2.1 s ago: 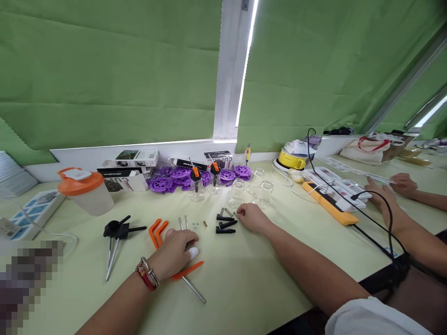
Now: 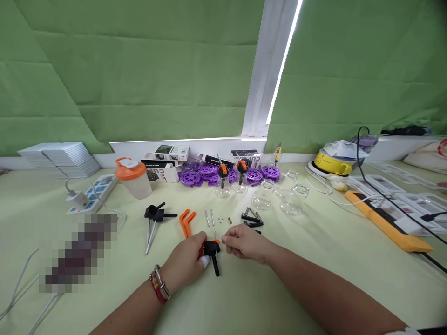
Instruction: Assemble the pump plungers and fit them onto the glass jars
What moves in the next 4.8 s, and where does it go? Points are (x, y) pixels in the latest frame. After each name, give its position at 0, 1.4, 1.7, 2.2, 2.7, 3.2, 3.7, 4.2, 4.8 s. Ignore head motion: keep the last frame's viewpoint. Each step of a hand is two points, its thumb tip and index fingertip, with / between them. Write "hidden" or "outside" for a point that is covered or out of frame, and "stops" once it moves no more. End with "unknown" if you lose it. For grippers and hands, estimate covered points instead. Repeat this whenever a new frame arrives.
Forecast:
black pump head with metal spout: (212, 248) (196, 228) (184, 217) (202, 204) (217, 209) (181, 198) (135, 212) (132, 214) (136, 214)
orange lever handle: (203, 248) (186, 230) (183, 229) (185, 217) (187, 226) (187, 222) stops
black pump head with metal spout: (242, 167) (242, 167) (242, 167) (242, 167) (242, 167) (242, 167) (242, 167) (241, 168) (223, 243)
orange lever handle: (244, 165) (244, 165) (244, 165) (244, 165) (244, 165) (244, 165) (244, 165) (240, 183) (229, 231)
clear glass jar: (241, 185) (241, 185) (241, 185) (241, 185) (241, 185) (241, 185) (241, 185) (241, 186) (225, 287)
left hand: (204, 257)/(206, 252) (191, 237)/(198, 223) (186, 225)/(188, 211) (184, 223)/(186, 211) (176, 221)/(177, 220) (167, 219)/(169, 201) (139, 226)/(139, 220) (147, 217)/(145, 220) (224, 273)/(218, 221)
right hand: (221, 242)/(224, 248) (216, 208)/(212, 208) (217, 223)/(213, 226) (212, 212)/(208, 213) (227, 217)/(223, 218) (223, 217)/(219, 211) (242, 186)/(241, 178) (241, 173)/(237, 165) (222, 254)/(216, 236)

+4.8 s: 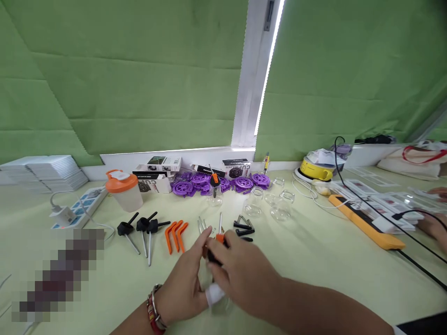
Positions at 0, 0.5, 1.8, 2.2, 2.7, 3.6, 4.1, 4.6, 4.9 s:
black pump head with metal spout: (214, 251) (197, 253) (192, 246) (185, 239) (182, 237) (192, 254) (191, 253) (189, 254) (193, 260)
orange lever handle: (220, 238) (210, 243) (204, 239) (194, 230) (190, 225) (197, 232) (198, 232) (197, 233) (205, 240)
clear glass jar: (218, 298) (198, 307) (192, 299) (191, 284) (196, 277) (222, 261) (222, 259) (224, 270) (236, 279)
black plastic pump tube: hidden (197, 291) (193, 282) (190, 271) (192, 264) (216, 256) (212, 257) (216, 258) (217, 266)
left hand: (217, 283)/(209, 230) (208, 256)/(210, 243) (200, 244)/(204, 240) (190, 234)/(196, 234) (183, 229)/(191, 230) (195, 240)/(197, 253) (194, 238)/(198, 253) (187, 235)/(196, 253) (194, 242)/(193, 260)
right hand: (213, 262)/(207, 245) (232, 227)/(236, 247) (228, 229)/(229, 236) (230, 236)/(225, 241) (225, 234)/(220, 235) (229, 286)/(224, 242) (237, 253)/(223, 241) (230, 270)/(224, 244) (242, 316)/(230, 261)

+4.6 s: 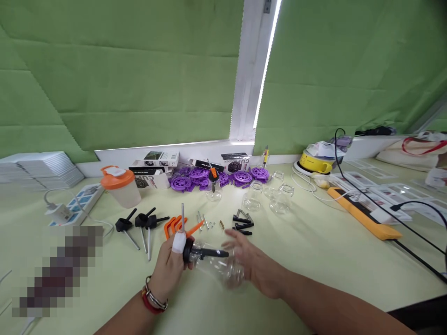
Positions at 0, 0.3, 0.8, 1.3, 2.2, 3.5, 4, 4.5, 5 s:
black pump head with metal spout: (187, 249) (191, 255) (185, 241) (192, 247) (202, 247) (197, 243) stops
orange lever handle: (194, 229) (201, 236) (184, 221) (191, 225) (207, 271) (205, 263) stops
clear glass jar: (223, 264) (235, 273) (288, 227) (272, 218) stops
black plastic pump tube: (214, 253) (215, 261) (209, 234) (215, 239) (224, 245) (215, 239) stops
left hand: (185, 231)/(195, 248) (192, 237)/(191, 256) (182, 224)/(192, 235) (190, 232)/(197, 238) (215, 252)/(208, 242) (208, 243)/(202, 247) stops
right hand: (229, 264)/(222, 239) (241, 308)/(229, 255) (283, 232)/(292, 217) (265, 229)/(280, 207) (221, 249)/(219, 247) (216, 243)/(213, 237) stops

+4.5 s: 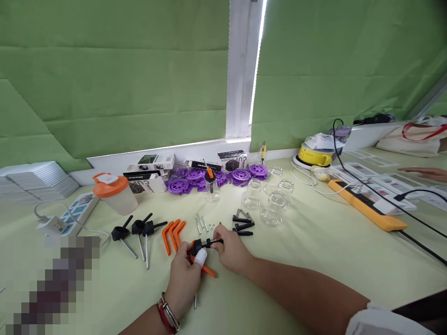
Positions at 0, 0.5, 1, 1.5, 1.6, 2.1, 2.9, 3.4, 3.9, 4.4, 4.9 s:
black pump head with metal spout: (196, 248) (196, 248) (196, 248) (195, 258) (194, 258) (193, 260) (187, 249) (184, 252) stops
orange lever handle: (206, 269) (206, 269) (206, 270) (204, 284) (204, 284) (205, 285) hidden hidden hidden hidden (206, 273)
black plastic pump tube: (216, 242) (216, 242) (217, 243) (226, 251) (228, 255) (228, 254) (234, 251) (237, 249) (243, 241) stops
small metal spring: hidden hidden hidden hidden hidden hidden hidden hidden (223, 245) (223, 245) (222, 233)
left hand: (207, 248)/(201, 252) (205, 248)/(200, 252) (206, 249)/(200, 251) (204, 261)/(201, 256) (201, 262)/(198, 260) (198, 265)/(195, 262) (206, 264)/(216, 259) (220, 250)/(223, 260) (208, 251)/(214, 259) (208, 249)/(212, 257) (218, 237)/(219, 243)
right hand: (216, 245)/(214, 240) (216, 245)/(214, 239) (218, 245)/(216, 240) (227, 254)/(226, 255) (228, 256)/(228, 258) (227, 234)/(224, 239) (242, 254)/(238, 255) (245, 249)/(241, 251) (252, 239)/(246, 241) (247, 245)/(242, 243) (228, 234)/(225, 235)

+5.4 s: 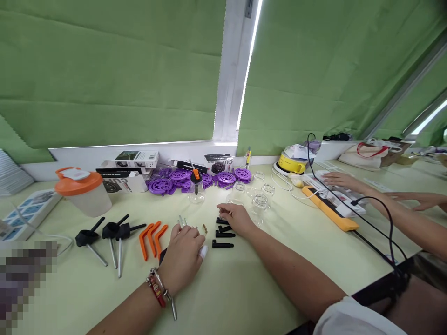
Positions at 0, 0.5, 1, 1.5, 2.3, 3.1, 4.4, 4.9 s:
black pump head with metal spout: (163, 257) (163, 257) (163, 257) (163, 257) (171, 260) (185, 261) (188, 232) (202, 217)
orange lever handle: hidden hidden hidden hidden (182, 282) (186, 254) (157, 253) (144, 246)
thin metal plunger rod: hidden hidden hidden hidden (179, 246) (189, 248) (184, 229) (184, 229)
left hand: (202, 245)/(204, 251) (200, 247)/(202, 256) (201, 248)/(203, 255) (199, 249)/(202, 255) (176, 263)/(168, 264) (178, 274)/(189, 263) (167, 248)/(165, 252) (137, 239)/(138, 243)
right hand: (223, 214)/(216, 207) (230, 207)/(226, 200) (224, 210)/(220, 210) (228, 213)/(223, 216) (208, 251)/(197, 245) (190, 248)/(193, 250) (191, 237)/(189, 235) (205, 222)/(201, 214)

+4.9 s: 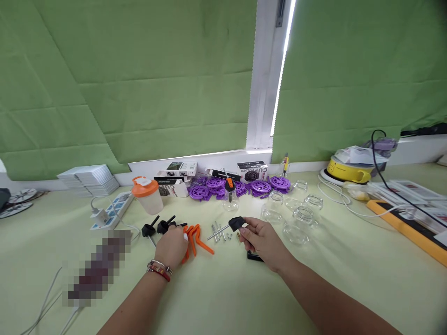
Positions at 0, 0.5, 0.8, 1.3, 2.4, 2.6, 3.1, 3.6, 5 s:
black pump head with metal spout: (237, 223) (225, 240) (204, 246) (141, 241) (146, 240) stops
orange lever handle: (187, 242) (195, 232) (179, 239) stops
glass jar with black and orange pump: (230, 195) (230, 195) (230, 195) (230, 196) (203, 324) (204, 329) (196, 325) (196, 320) (187, 304)
left hand: (182, 235)/(183, 239) (200, 240)/(200, 227) (202, 255)/(206, 231) (148, 242)/(143, 243) (215, 330)/(217, 289) outside/(216, 295) outside/(209, 291) (204, 318)/(210, 282) (191, 272)/(194, 254)
right hand: (239, 228)/(236, 220) (231, 244)/(225, 232) (222, 255)/(214, 238) (223, 199)/(233, 182) (247, 274)/(247, 305) (252, 272)/(257, 318) (249, 281)/(247, 305) (243, 270)/(245, 283) (239, 242)/(240, 243)

